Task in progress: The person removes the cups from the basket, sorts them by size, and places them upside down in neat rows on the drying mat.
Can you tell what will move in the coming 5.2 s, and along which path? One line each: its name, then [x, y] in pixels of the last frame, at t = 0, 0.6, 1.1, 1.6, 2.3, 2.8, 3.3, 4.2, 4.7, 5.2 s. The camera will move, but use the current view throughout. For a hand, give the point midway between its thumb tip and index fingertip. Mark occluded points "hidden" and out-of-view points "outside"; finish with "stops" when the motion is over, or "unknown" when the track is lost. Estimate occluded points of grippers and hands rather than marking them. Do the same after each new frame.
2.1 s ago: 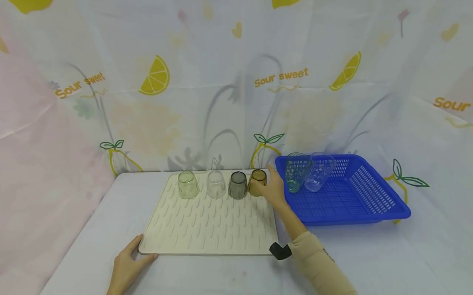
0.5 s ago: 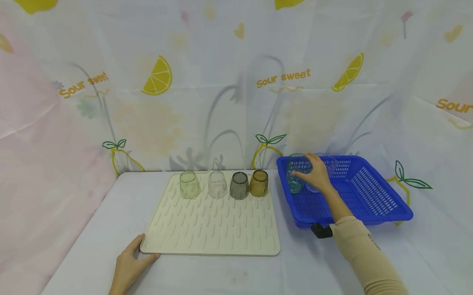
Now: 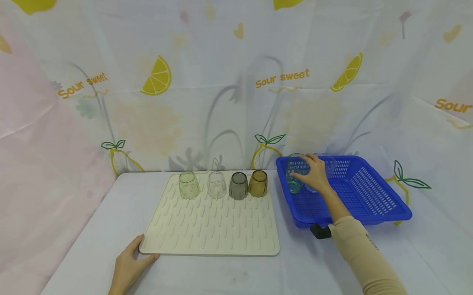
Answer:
tall green transparent cup: [296, 174] [294, 173] [295, 175] [296, 176] [301, 177] [306, 177] [299, 179] [267, 197] [256, 205] [249, 209]
left hand: [144, 248] [144, 248] [144, 248] [144, 248] [144, 248] [144, 248] [143, 246] [194, 214] [224, 203] [242, 202]
right hand: [294, 166] [292, 162] [293, 165] [294, 168] [305, 168] [308, 165] [299, 167] [265, 187] [252, 194] [246, 197]

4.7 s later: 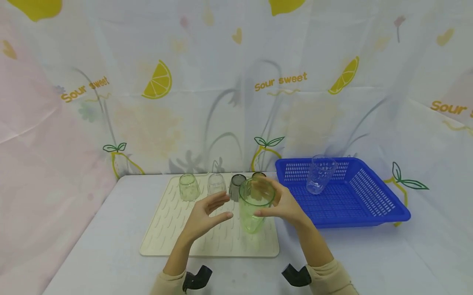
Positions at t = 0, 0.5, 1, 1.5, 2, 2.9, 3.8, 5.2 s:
tall green transparent cup: [255, 206] [248, 210] [247, 212] [242, 208] [244, 205] [249, 204] [246, 206] [207, 210]
left hand: [224, 204] [241, 203] [243, 204] [240, 198] [239, 194] [228, 209] [232, 217] [143, 250]
right hand: [251, 195] [245, 198] [246, 198] [242, 215] [236, 227] [269, 194] [256, 187] [199, 195]

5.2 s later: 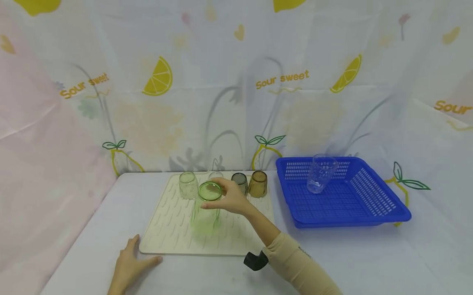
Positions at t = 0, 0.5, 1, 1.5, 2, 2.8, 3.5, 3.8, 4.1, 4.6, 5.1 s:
tall green transparent cup: [207, 209] [184, 208] [173, 204] stops
right hand: [199, 194] [175, 193] [160, 192] [157, 192] [161, 193] [195, 186] [249, 177] [272, 173] [290, 171] [313, 166] [326, 162]

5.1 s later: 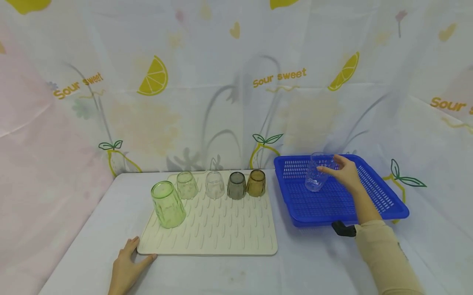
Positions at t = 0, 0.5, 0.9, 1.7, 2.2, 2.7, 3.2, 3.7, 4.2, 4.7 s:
tall clear cup: [319, 172] [319, 172] [318, 173] [310, 181] [310, 182] [310, 181] [307, 175] [302, 170] [292, 171] [265, 185]
left hand: [141, 248] [141, 249] [141, 249] [141, 249] [141, 249] [141, 248] [154, 232] [190, 212] [219, 192] [242, 184]
right hand: [324, 161] [322, 164] [322, 162] [312, 170] [309, 171] [310, 170] [308, 164] [303, 157] [289, 156] [262, 172]

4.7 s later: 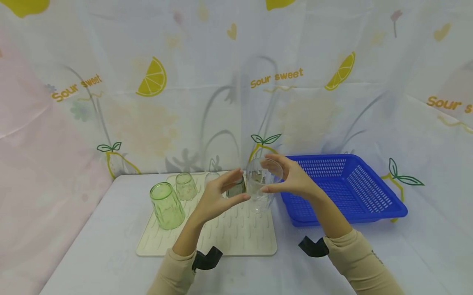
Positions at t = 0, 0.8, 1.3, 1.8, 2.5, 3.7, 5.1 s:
tall clear cup: [262, 184] [246, 197] [243, 194] [240, 193] [245, 194] [235, 194] [213, 198]
left hand: [240, 184] [242, 186] [239, 184] [234, 180] [223, 208] [216, 215] [143, 250]
right hand: [259, 172] [243, 183] [238, 203] [237, 213] [262, 178] [232, 179] [205, 184]

